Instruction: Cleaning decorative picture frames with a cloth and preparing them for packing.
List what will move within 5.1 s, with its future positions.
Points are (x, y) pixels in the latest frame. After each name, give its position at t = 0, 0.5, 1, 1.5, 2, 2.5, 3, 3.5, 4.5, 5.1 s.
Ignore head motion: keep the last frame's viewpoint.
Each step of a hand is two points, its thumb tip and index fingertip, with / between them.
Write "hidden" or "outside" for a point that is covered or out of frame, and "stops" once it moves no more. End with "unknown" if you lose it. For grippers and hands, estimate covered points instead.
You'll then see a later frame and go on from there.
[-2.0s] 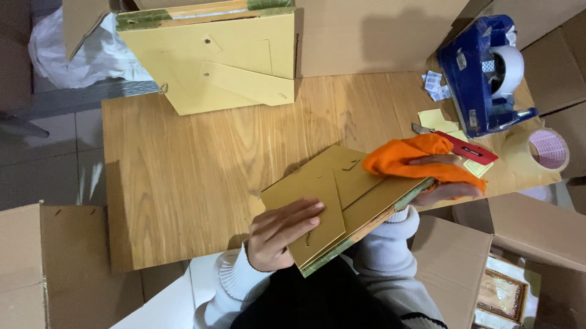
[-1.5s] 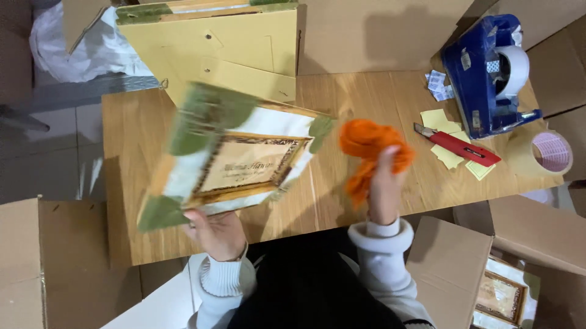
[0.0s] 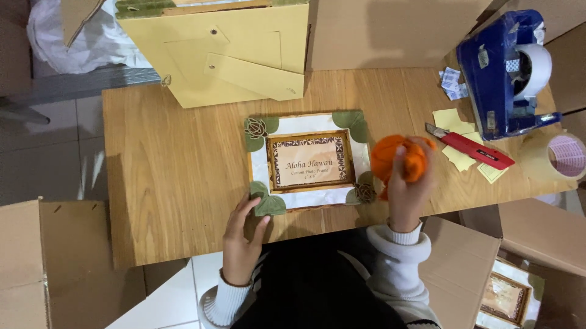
orange cloth: (398, 161) (320, 149) (278, 168) (346, 146) (284, 160) (286, 178) (276, 153) (323, 151) (281, 191) (341, 177)
left hand: (267, 220)/(259, 199) (290, 223)/(260, 177) (292, 213)/(261, 175) (292, 215)/(264, 177) stops
right hand: (401, 149)/(407, 141) (319, 172)/(320, 137) (284, 189)/(270, 161) (344, 162)/(345, 138) (279, 181)/(271, 160) (282, 198)/(284, 189) (280, 171)/(284, 159) (329, 160)/(330, 139) (284, 203)/(287, 188) (344, 186)/(343, 171)

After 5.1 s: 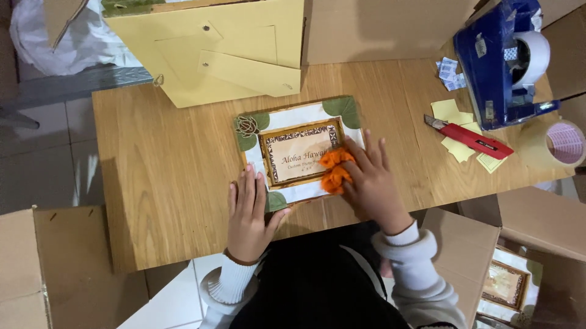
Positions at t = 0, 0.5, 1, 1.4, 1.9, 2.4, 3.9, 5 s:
orange cloth: (337, 170) (334, 141) (328, 171) (262, 176) (308, 153) (267, 168) (278, 189) (358, 152)
right hand: (341, 179)/(339, 165) (340, 147)/(342, 134) (326, 181)/(331, 173) (262, 199)/(253, 164) (309, 163)/(310, 146) (270, 181)/(265, 158) (267, 220)/(274, 195) (350, 164)/(355, 156)

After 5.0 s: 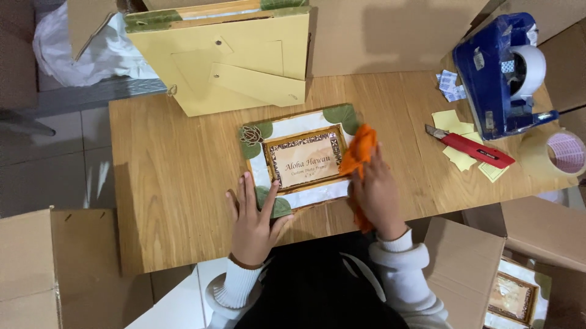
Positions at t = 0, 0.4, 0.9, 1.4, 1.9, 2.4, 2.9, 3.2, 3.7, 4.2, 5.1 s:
orange cloth: (360, 160) (389, 154) (355, 141) (348, 126) (302, 154) (349, 139) (291, 158) (262, 152) (319, 173) (401, 211) (308, 214)
left hand: (292, 214)/(278, 181) (293, 221)/(278, 188) (296, 218)/(280, 187) (297, 219)/(281, 188) (297, 219)/(281, 188) (296, 218)/(280, 188) (296, 218)/(280, 186) (296, 218)/(269, 185) (297, 219)/(260, 180) stops
right hand: (353, 171)/(358, 163) (386, 160)/(386, 149) (352, 155)/(337, 137) (346, 145)/(330, 122) (301, 175)/(272, 162) (349, 163)/(336, 141) (310, 159)/(281, 139) (266, 174)/(256, 145) (328, 194)/(324, 174) (412, 205)/(419, 210) (322, 229)/(298, 214)

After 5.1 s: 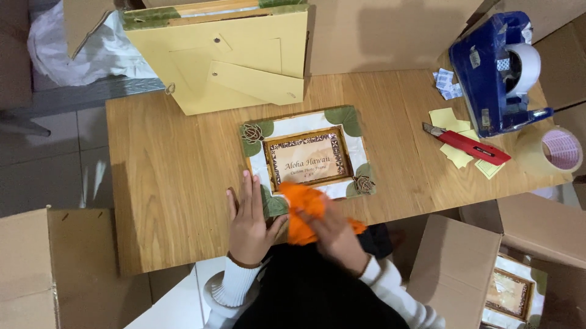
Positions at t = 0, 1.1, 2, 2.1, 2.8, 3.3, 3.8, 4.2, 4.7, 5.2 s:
green and white decorative picture frame: (307, 160) (307, 160) (307, 160) (307, 160) (293, 175) (307, 161) (329, 163) (337, 180) (306, 169) (298, 177)
orange cloth: (307, 212) (283, 192) (319, 203) (346, 169) (335, 181) (337, 185) (341, 206) (354, 103) (335, 134) (308, 179)
left hand: (281, 215)/(256, 177) (284, 213)/(242, 178) (293, 224)/(232, 178) (299, 225)/(232, 177) (289, 241)/(208, 233) (326, 226)/(259, 213) (291, 235)/(270, 192) (334, 223)/(312, 243) (298, 218)/(256, 229) (274, 305)/(245, 240)
right hand: (321, 227)/(297, 212) (302, 208)/(283, 186) (338, 215)/(317, 197) (371, 188)/(354, 166) (341, 210)/(336, 184) (337, 214)/(335, 190) (359, 234)/(352, 210) (362, 146)/(343, 117) (340, 138)/(335, 125) (342, 212)/(314, 180)

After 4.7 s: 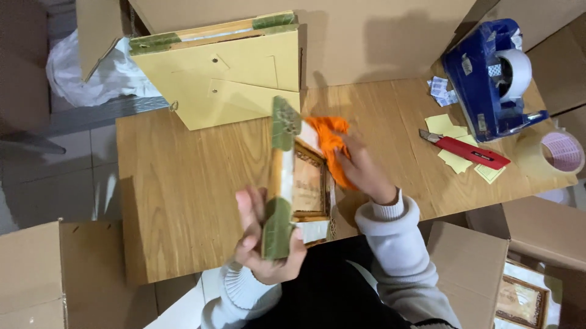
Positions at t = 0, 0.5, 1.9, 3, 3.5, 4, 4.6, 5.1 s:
green and white decorative picture frame: (300, 181) (293, 189) (292, 169) (305, 203) (270, 181) (323, 210) (322, 213) (237, 180)
orange cloth: (333, 146) (305, 190) (391, 183) (383, 179) (399, 194) (390, 144) (418, 177) (399, 195)
left hand: (297, 228)/(254, 239) (275, 314)/(244, 250) (263, 209)/(215, 193) (252, 236)/(242, 211) (240, 231)/(214, 207) (282, 256)/(278, 226) (268, 235)/(256, 223) (186, 207)/(173, 206)
right hand: (339, 150)/(333, 138) (339, 222)/(312, 192) (404, 213)/(405, 193) (374, 170)/(362, 161) (407, 198)/(408, 177) (392, 153)/(374, 149) (437, 186)/(425, 188) (421, 187)/(417, 203)

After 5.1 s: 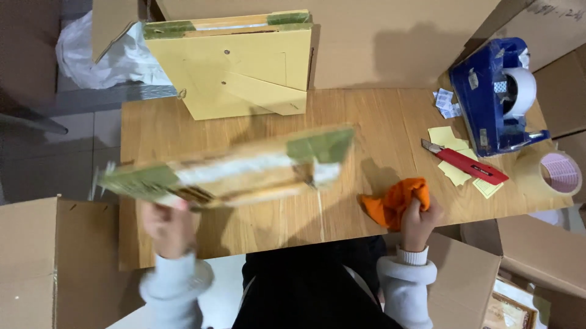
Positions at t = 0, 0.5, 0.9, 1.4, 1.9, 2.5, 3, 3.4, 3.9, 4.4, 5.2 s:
green and white decorative picture frame: (238, 174) (236, 94) (244, 126) (251, 150) (242, 87) (241, 87) (236, 88) (234, 87) (233, 88) (237, 92) (237, 92)
orange cloth: (398, 203) (391, 201) (390, 200) (390, 202) (389, 201) (389, 201) (387, 202) (386, 201) (386, 199) (403, 192) (392, 190)
left hand: (185, 197)/(172, 194) (186, 108)/(171, 94) (201, 137)/(189, 122) (206, 158)/(201, 147) (193, 112)/(172, 102) (213, 117)/(172, 99) (204, 97)/(141, 70) (202, 94)/(157, 61) (200, 93)/(162, 62) (292, 203)/(261, 166) (305, 217)/(293, 186)
right hand: (421, 197)/(416, 212) (406, 189)/(404, 207) (407, 190)/(402, 204) (407, 191)/(402, 203) (406, 190)/(400, 202) (405, 190)/(401, 203) (404, 188)/(399, 204) (403, 188)/(399, 203) (404, 188)/(400, 203) (395, 193)/(430, 167) (400, 198)/(397, 175)

